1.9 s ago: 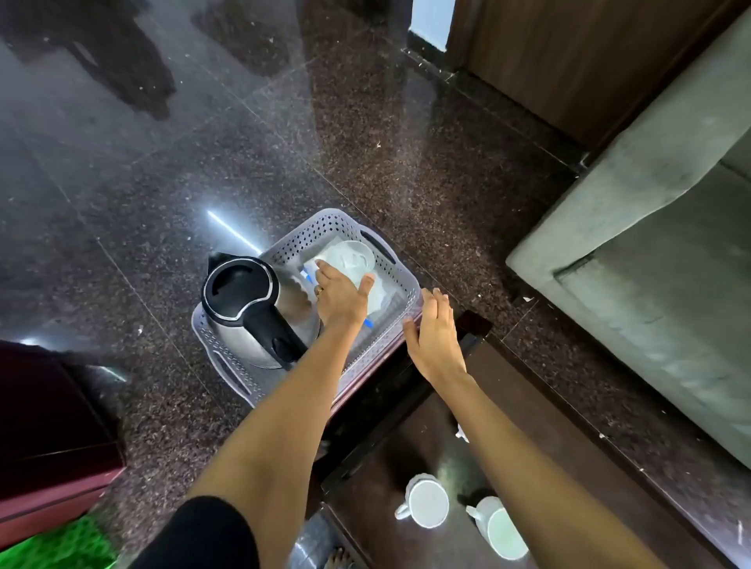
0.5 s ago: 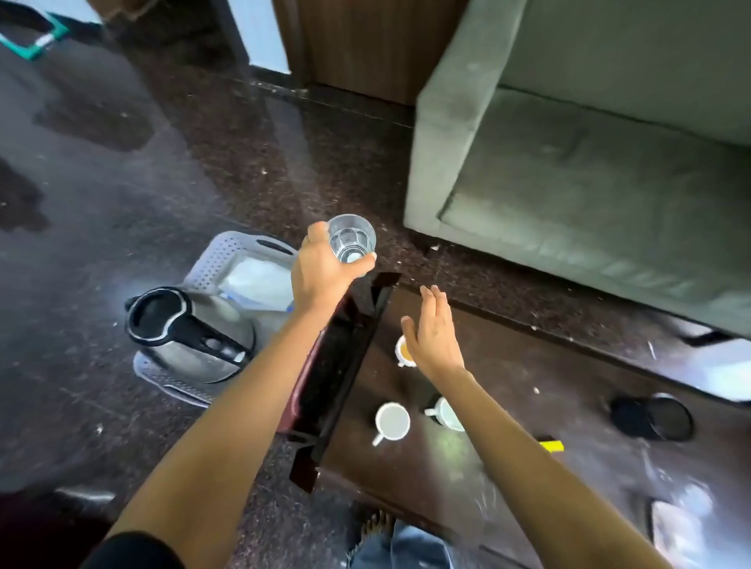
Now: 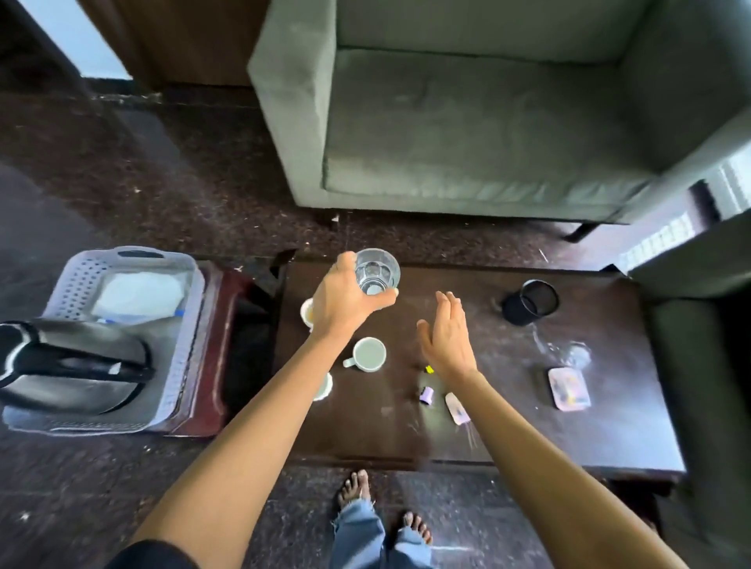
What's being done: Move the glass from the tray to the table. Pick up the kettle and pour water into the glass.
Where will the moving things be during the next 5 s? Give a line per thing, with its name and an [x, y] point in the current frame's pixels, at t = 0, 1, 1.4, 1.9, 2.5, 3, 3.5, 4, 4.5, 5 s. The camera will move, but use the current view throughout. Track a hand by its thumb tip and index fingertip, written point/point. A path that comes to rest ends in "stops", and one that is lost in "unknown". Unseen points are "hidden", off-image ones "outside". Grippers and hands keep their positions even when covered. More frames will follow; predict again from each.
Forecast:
clear drinking glass: [375, 272] [413, 371] [412, 374] [409, 373] stops
steel kettle with black handle: [70, 366] [70, 366] [70, 366] [70, 366] [70, 366] [97, 354] [99, 346] [165, 288] [361, 300] [464, 354]
left hand: [395, 293]/[356, 265] [431, 387]/[396, 361] [433, 394]/[394, 362] [330, 351]/[316, 339] [48, 412]/[52, 410] [1, 426]/[15, 423] outside/[11, 430] [65, 379]/[76, 378] [288, 355]/[293, 353] [459, 425]/[425, 359]
right hand: [424, 322]/[441, 298] [457, 392]/[466, 371] [451, 392]/[462, 371] [378, 358]/[391, 328] [101, 360]/[124, 322] [40, 352]/[82, 373] [44, 341]/[93, 362] [145, 282]/[187, 318] [397, 301]/[424, 338] [509, 345]/[540, 377]

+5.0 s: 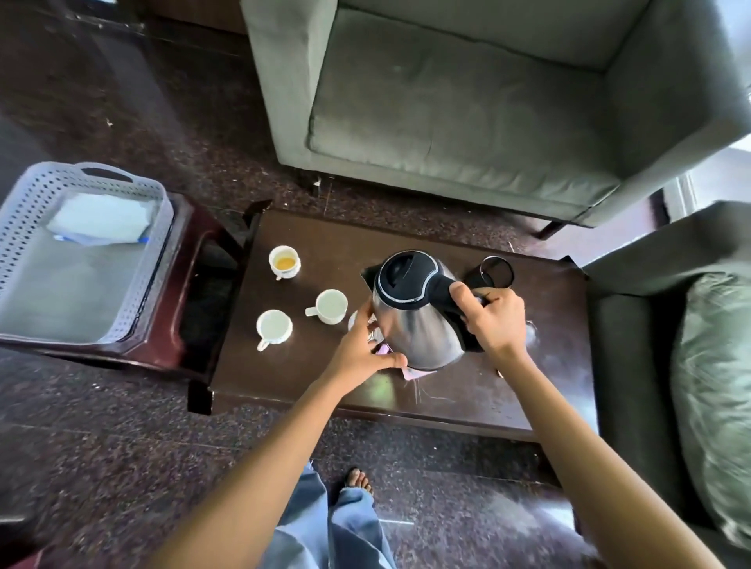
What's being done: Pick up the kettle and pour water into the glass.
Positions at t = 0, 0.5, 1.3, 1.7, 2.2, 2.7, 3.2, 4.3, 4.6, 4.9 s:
steel kettle with black handle: [420, 311] [432, 355] [432, 367] [432, 368] [433, 369] [435, 368] [433, 370] [430, 374] stops
left hand: [404, 363]/[382, 303] [430, 376]/[401, 352] [417, 374]/[405, 372] [413, 371]/[402, 378] [414, 370]/[405, 378] [413, 367]/[409, 372] [416, 368]/[410, 371] [406, 370]/[403, 373] stops
right hand: [455, 284]/[479, 320] [434, 309]/[463, 344] [413, 308]/[439, 344] [406, 302]/[434, 338] [398, 297]/[430, 331] [402, 295]/[433, 329] [401, 295]/[432, 327] stops

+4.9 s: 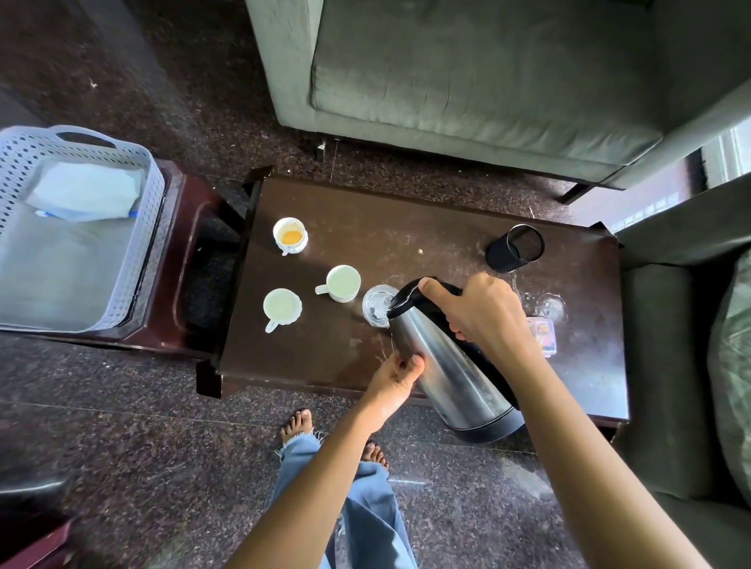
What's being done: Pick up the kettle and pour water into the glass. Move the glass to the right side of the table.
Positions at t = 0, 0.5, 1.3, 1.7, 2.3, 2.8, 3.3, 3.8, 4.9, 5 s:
steel kettle with black handle: [453, 360] [450, 361] [446, 374] [443, 374] [418, 367] [324, 317] [101, 242] [63, 249] [35, 274] [35, 274]
left hand: [432, 356]/[427, 362] [423, 356]/[419, 359] [421, 369]/[416, 369] [413, 365]/[411, 361] [396, 384]/[379, 340] [220, 315]/[220, 300] outside outside [220, 295]/[223, 286] [260, 296]/[264, 291]
right hand: [423, 274]/[460, 305] [417, 272]/[456, 307] [427, 287]/[459, 319] [427, 286]/[453, 327] [441, 345]/[443, 395] [332, 342]/[346, 382] [6, 242]/[60, 285] outside [246, 264]/[259, 240] [297, 278]/[314, 253]

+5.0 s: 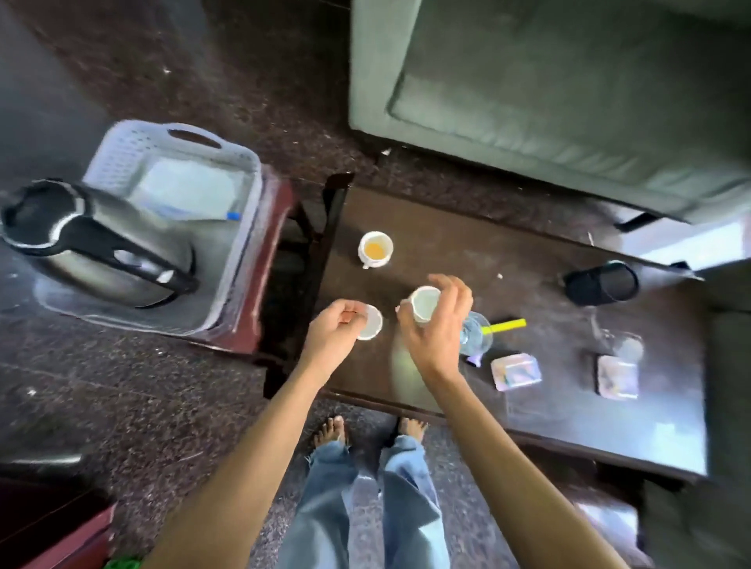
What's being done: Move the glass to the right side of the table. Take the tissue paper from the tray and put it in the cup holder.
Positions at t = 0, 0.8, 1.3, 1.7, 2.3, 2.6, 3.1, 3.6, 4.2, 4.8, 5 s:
clear drinking glass: [474, 334] [461, 335] [521, 272] [528, 248] stops
clear zip bag with blue seal: [188, 190] [188, 190] [188, 190] [188, 190] [188, 190] [188, 190] [188, 190] [179, 182] [169, 154] [289, 154] [369, 193]
white tissue paper: [188, 185] [188, 185] [188, 185] [188, 185] [188, 185] [188, 185] [188, 185] [179, 178] [172, 148] [301, 143] [393, 182]
left hand: [362, 317]/[366, 312] [463, 317]/[464, 315] [501, 266]/[507, 261] [512, 254]/[516, 253] [493, 247]/[498, 243] [432, 216]/[432, 212] [250, 197]/[254, 190] [199, 209]/[205, 210] [191, 197]/[199, 211] [313, 185]/[306, 186] [358, 223]/[362, 212]
right hand: [407, 304]/[429, 282] [452, 354]/[466, 309] [510, 294]/[535, 254] [517, 266]/[542, 230] [504, 260]/[546, 219] [437, 208]/[467, 162] [271, 175]/[268, 133] [217, 220]/[208, 181] [221, 179]/[222, 191] [316, 196]/[310, 204] [409, 219]/[406, 228]

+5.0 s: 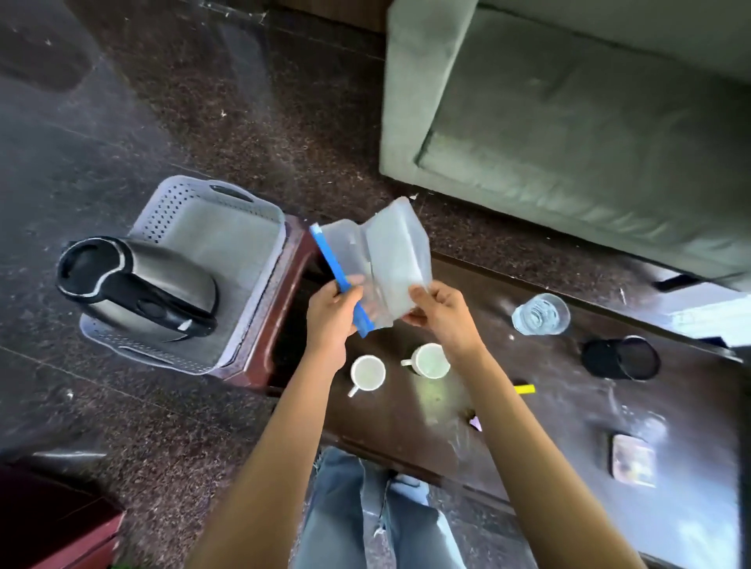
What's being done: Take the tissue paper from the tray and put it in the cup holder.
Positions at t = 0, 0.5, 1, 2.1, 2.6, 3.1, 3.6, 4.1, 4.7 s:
clear zip bag with blue seal: [373, 265] [480, 330] [529, 377] [513, 367] [527, 377] [523, 383] [510, 387] [503, 401] [474, 425]
white tissue paper: [397, 256] [469, 324] [530, 372] [500, 353] [502, 358] [500, 370] [491, 376] [488, 392] [521, 430]
left hand: [362, 290]/[366, 280] [503, 368]/[497, 359] [509, 379]/[516, 385] [597, 445]/[583, 426] [505, 335]/[497, 333] [506, 343]/[504, 347] [488, 345]/[492, 352] [477, 358]/[480, 359] [426, 396]/[438, 393]
right hand: [410, 290]/[406, 298] [494, 346]/[506, 332] [562, 399]/[590, 356] [528, 422]/[529, 426] unknown

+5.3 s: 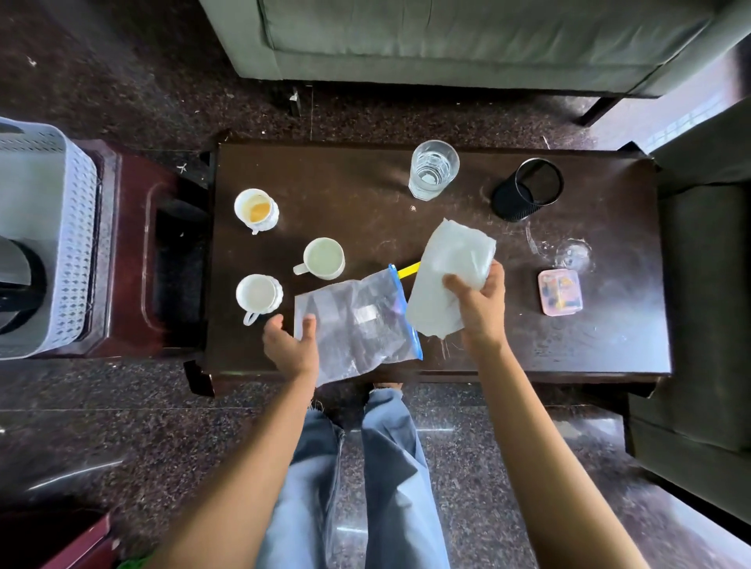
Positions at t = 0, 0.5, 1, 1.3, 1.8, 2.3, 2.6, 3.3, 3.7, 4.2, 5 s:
white tissue paper: [449, 278] [395, 247] [411, 248] [422, 238] [438, 225] [449, 220] [459, 217] [461, 219] [470, 214] stops
left hand: [310, 316]/[288, 320] [405, 257]/[419, 252] [386, 225]/[412, 235] [379, 203]/[398, 217] [418, 198]/[428, 208] [431, 185]/[449, 210] [452, 183]/[459, 205] [461, 209]/[463, 209] [467, 167]/[465, 194] [447, 205]/[441, 199] [441, 210]/[424, 177]
right hand: [447, 278]/[468, 263] [387, 276]/[404, 242] [416, 250]/[442, 210] [467, 232]/[480, 196] [458, 225]/[479, 198] [465, 216]/[483, 188] [442, 222]/[477, 200] [488, 214]/[490, 192] [501, 208]/[508, 189] [511, 215]/[522, 191] [501, 207]/[539, 194]

